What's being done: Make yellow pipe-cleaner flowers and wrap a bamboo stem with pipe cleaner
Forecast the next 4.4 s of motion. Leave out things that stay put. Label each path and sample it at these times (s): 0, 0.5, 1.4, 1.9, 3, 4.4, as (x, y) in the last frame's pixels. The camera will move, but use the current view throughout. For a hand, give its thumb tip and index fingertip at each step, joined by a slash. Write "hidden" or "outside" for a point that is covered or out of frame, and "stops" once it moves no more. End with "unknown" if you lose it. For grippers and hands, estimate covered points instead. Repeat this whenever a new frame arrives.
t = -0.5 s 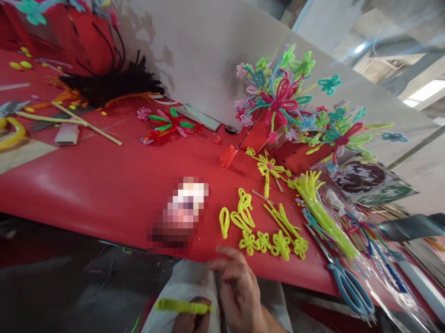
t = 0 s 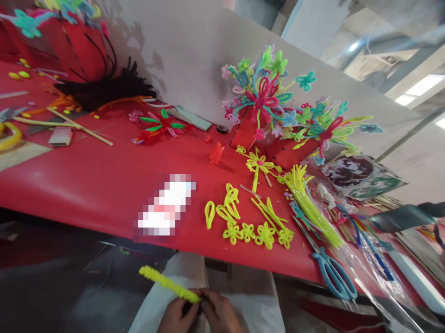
bamboo stem wrapped in yellow pipe cleaner: (170, 284) (188, 289) (200, 279) (205, 279) (202, 285) (207, 281)
left hand: (201, 300)/(203, 304) (223, 307)/(219, 304) (222, 307)/(221, 305) (218, 306)/(222, 302) unknown
right hand: (203, 304)/(191, 296) (219, 308)/(210, 307) (220, 306)/(212, 313) (219, 313)/(211, 315) (225, 311)/(214, 306) (225, 302)/(219, 306)

